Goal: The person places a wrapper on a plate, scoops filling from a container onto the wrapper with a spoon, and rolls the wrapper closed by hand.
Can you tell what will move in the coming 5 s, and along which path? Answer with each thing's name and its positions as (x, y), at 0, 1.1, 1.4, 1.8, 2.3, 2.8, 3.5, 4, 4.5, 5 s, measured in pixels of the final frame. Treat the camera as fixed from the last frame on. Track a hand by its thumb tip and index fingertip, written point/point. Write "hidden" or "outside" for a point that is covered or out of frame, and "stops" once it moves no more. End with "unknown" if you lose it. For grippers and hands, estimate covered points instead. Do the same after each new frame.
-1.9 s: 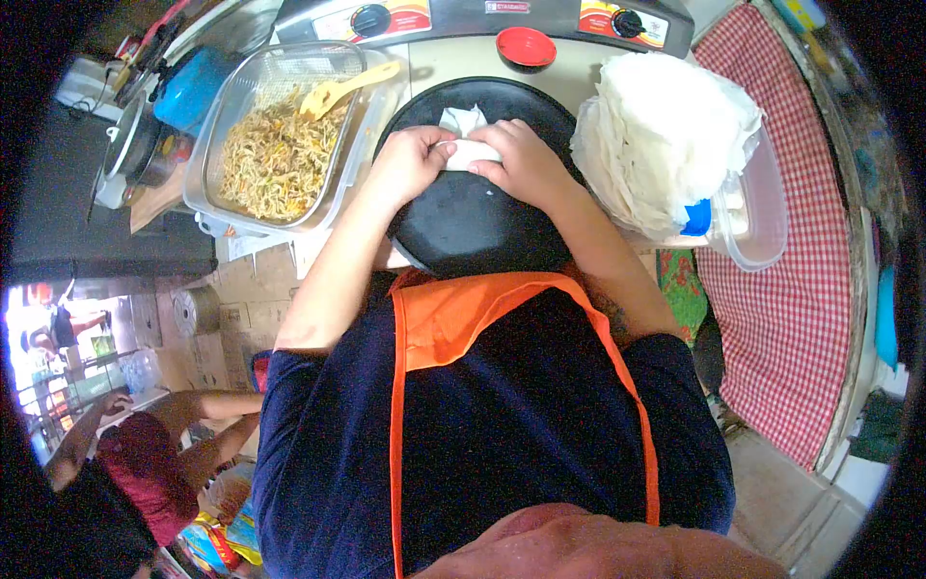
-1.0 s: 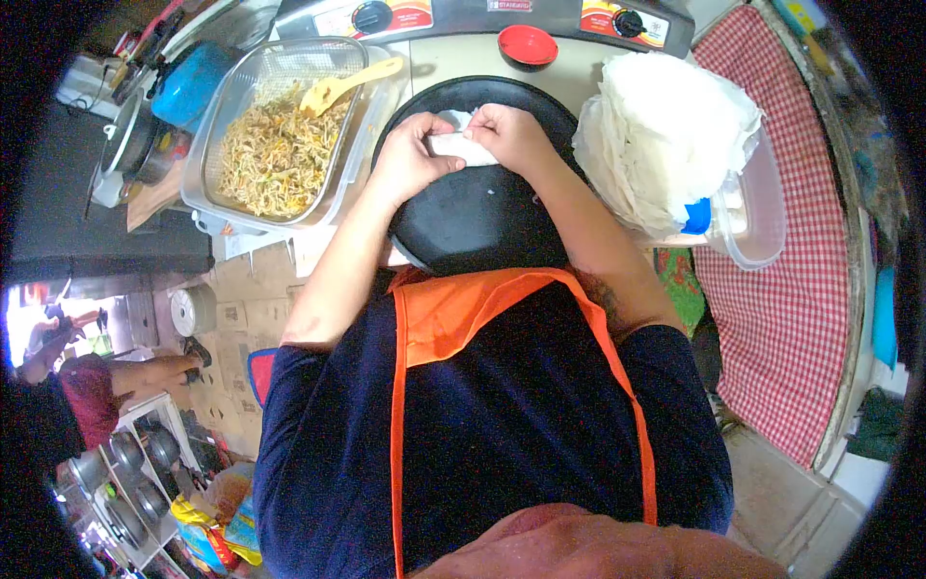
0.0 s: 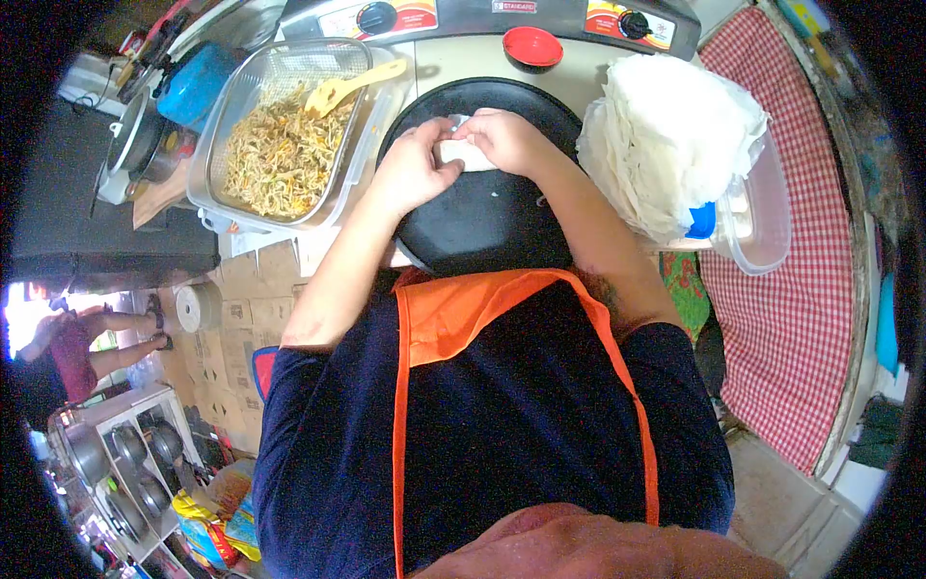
white spring roll: (463, 153) (472, 152) (472, 153) (471, 152) (467, 155) (470, 152) (471, 152) (463, 138) (465, 134) (469, 128)
left hand: (461, 156)/(453, 135) (463, 170)/(465, 141) (457, 169)/(463, 141) (457, 173)/(462, 143) (457, 175)/(461, 145) (458, 173)/(463, 144) (459, 172)/(462, 143) (452, 146)/(460, 132) (452, 148)/(456, 121) (454, 132)/(468, 129)
right hand: (470, 138)/(458, 134) (477, 149)/(487, 137) (475, 44)/(508, 29) (426, 95)/(443, 104) (450, 116)/(442, 109) (467, 36)/(485, 32) (474, 85)/(475, 95) (467, 175)/(456, 144) (467, 150)/(459, 114) (478, 116)/(473, 91)

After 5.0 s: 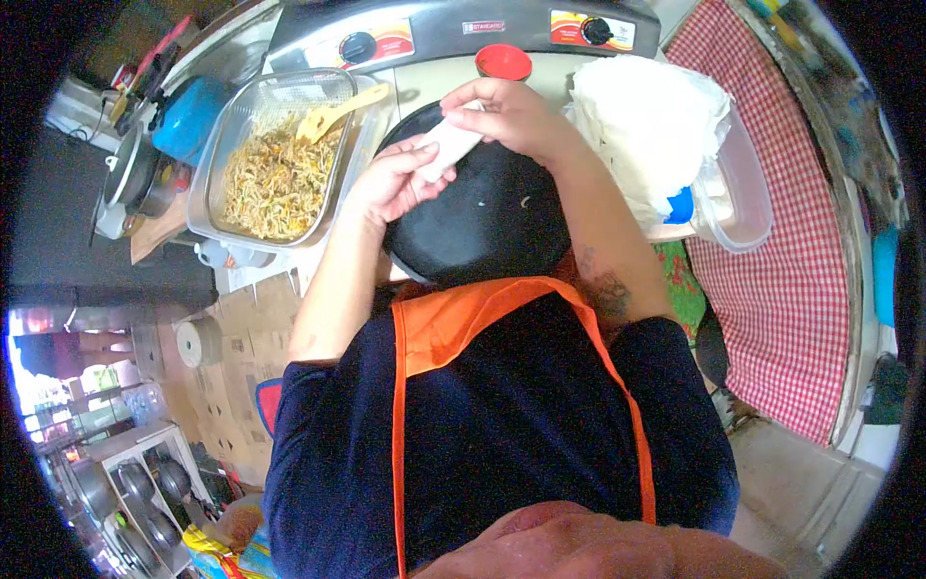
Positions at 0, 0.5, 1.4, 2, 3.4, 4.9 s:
white spring roll: (450, 142) (508, 141) (736, 215) (706, 112) hidden hidden
thin white wrapper: hidden hidden hidden hidden (647, 112) (679, 50)
left hand: (437, 147)/(449, 144) (486, 150)/(493, 138) (489, 199)/(492, 170) (422, 202)/(425, 174) (435, 274)/(431, 224) (487, 162)/(464, 91)
right hand: (457, 129)/(451, 107) (517, 147)/(511, 117) (741, 201)/(736, 194) (715, 110)/(712, 106) (683, 116)/(686, 95) (694, 36)/(695, 14)

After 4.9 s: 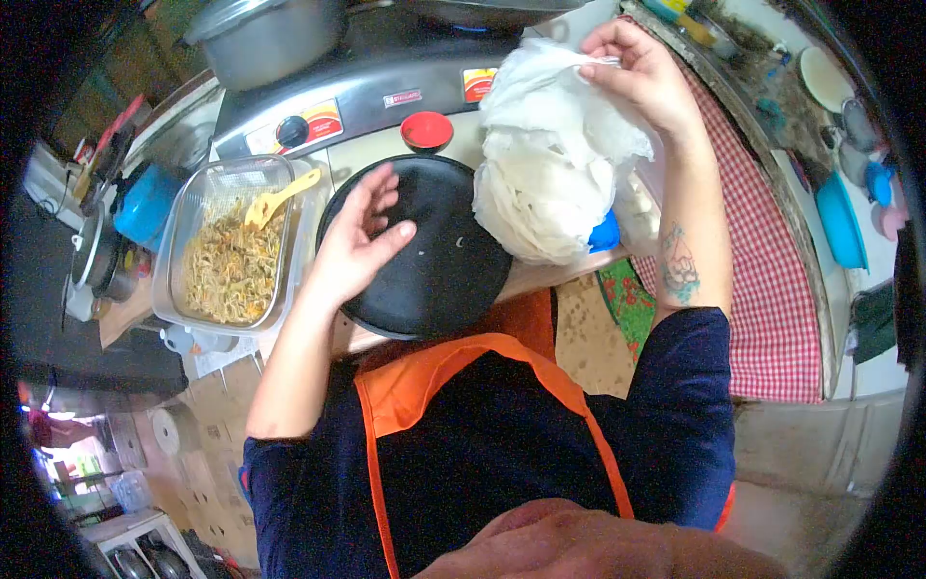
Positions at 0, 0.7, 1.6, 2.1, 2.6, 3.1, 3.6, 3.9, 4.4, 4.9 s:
thin white wrapper: (557, 101) (396, 266) (396, 266) (396, 266) (396, 266) (394, 264) (445, 269) (440, 215) (400, 192) (331, 188)
thin white wrapper: (557, 96) (349, 187) (358, 180) (371, 190) (326, 200) (349, 177) (421, 274) (421, 274) (421, 274) (412, 243)
thin white wrapper: (564, 90) (412, 147) (457, 117) (485, 127) (566, 134) (554, 166) stops
left hand: (411, 231)/(384, 168) (296, 171)/(309, 149) (262, 158)/(287, 148) (283, 148)/(312, 142) (269, 172)/(305, 160) (297, 146)/(317, 141) (372, 211)/(380, 207) (407, 228)/(374, 172) (323, 178)/(331, 169) (332, 139)/(334, 134)
right hand: (580, 71)/(579, 49) (456, 104)/(442, 66) (512, 94)/(508, 76) (528, 90)/(524, 72) (586, 82)/(577, 70) (427, 282)/(429, 279) (499, 225)/(486, 211) (457, 159)/(440, 154) (424, 131)/(425, 123) (417, 300)/(414, 289)

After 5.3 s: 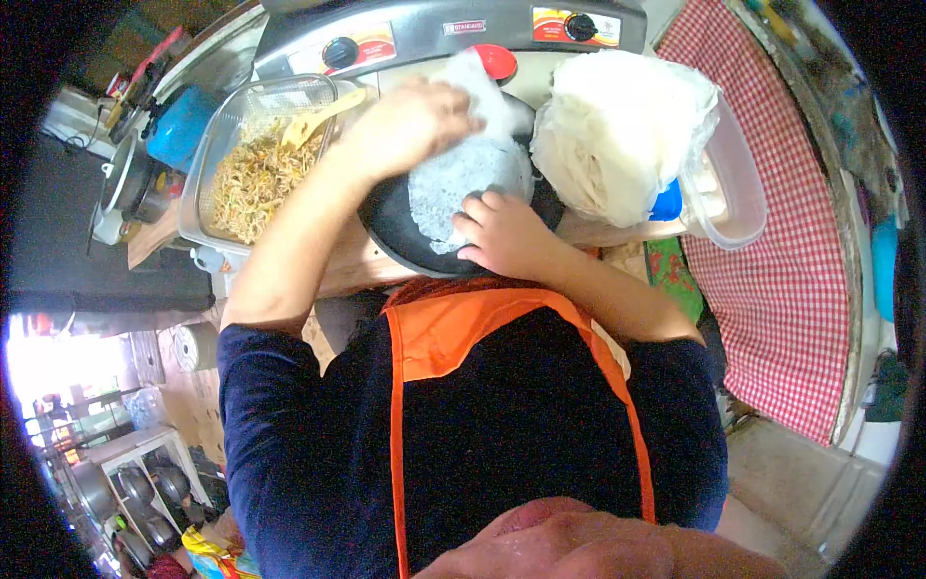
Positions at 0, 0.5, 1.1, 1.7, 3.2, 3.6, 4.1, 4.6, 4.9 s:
thin white wrapper: (480, 98) (449, 138) (446, 144) (447, 119) stops
thin white wrapper: (466, 188) (445, 217) (536, 242) (554, 192) (432, 134) (437, 135) (451, 186) (445, 195) (445, 195)
left hand: (453, 129)/(477, 122) (430, 163)/(430, 158) (496, 159)/(483, 114) (492, 132)/(469, 95) (419, 93)/(424, 78) (374, 140)/(387, 121) (388, 212)/(406, 195) (388, 215)/(407, 192) (412, 193)/(424, 176)
right hand: (466, 246)/(467, 231) (485, 231)/(484, 228) (550, 223)/(568, 211) (561, 154)/(558, 134) (466, 96)/(456, 61) (513, 132)/(512, 122) (509, 226)/(505, 220) (553, 201)/(531, 176) (614, 122)/(605, 108)

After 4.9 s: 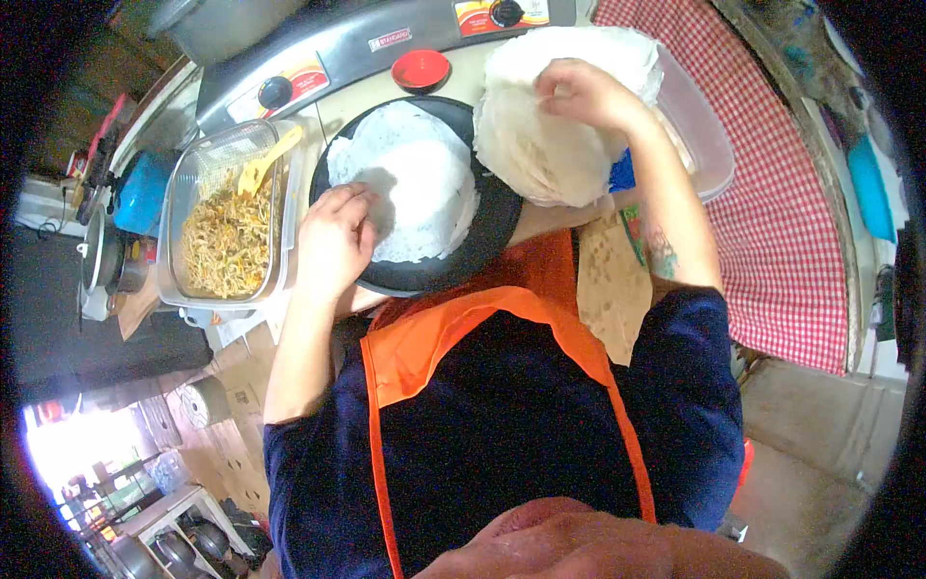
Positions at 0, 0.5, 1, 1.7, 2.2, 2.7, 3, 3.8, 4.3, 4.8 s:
wooden spoon: (268, 159) (268, 159) (268, 159) (268, 159) (268, 159) (268, 159) (268, 159) (268, 159) (268, 159) (235, 186)
thin white wrapper: (579, 75) (403, 114) (308, 129) (319, 124) (343, 106) (369, 161) (361, 124) (397, 201) (394, 207) (386, 217)
left hand: (363, 218)/(371, 199) (386, 125)/(378, 107) (256, 99)/(294, 84) (272, 108)/(301, 88) (240, 112)/(271, 92) (331, 142)/(329, 114) (316, 147)/(331, 127) (375, 258)/(384, 233) (395, 265)/(402, 246) (374, 273)/(370, 246)
right hand: (552, 100)/(540, 89) (427, 9)/(433, 7) (358, 122)/(375, 30) (364, 113)/(359, 65) (393, 72)/(371, 50) (404, 119)/(395, 115) (433, 78)/(422, 67) (462, 210)/(451, 200) (411, 194)/(420, 156) (246, 177)/(230, 169)

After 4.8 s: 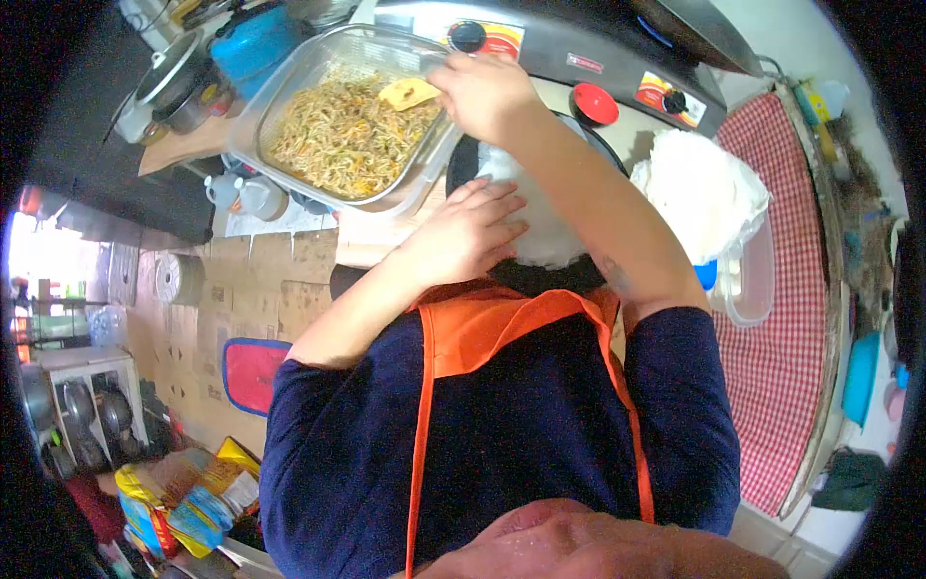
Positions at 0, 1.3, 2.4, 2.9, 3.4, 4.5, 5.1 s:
wooden spoon: (422, 90) (388, 74) (385, 47) (389, 48) (391, 81) (591, 91) (578, 146)
left hand: (507, 252)/(520, 227) (383, 197)/(375, 199) (384, 197)/(374, 203) (382, 198)/(374, 204) (383, 198)/(375, 199) (424, 213)/(413, 202) (512, 263)/(515, 229)
right hand: (444, 91)/(431, 72) (424, 66)/(427, 64) (419, 51)/(419, 46) (426, 52)/(423, 48) (410, 87)/(405, 76) (620, 91)/(605, 84) (599, 140)/(592, 132)

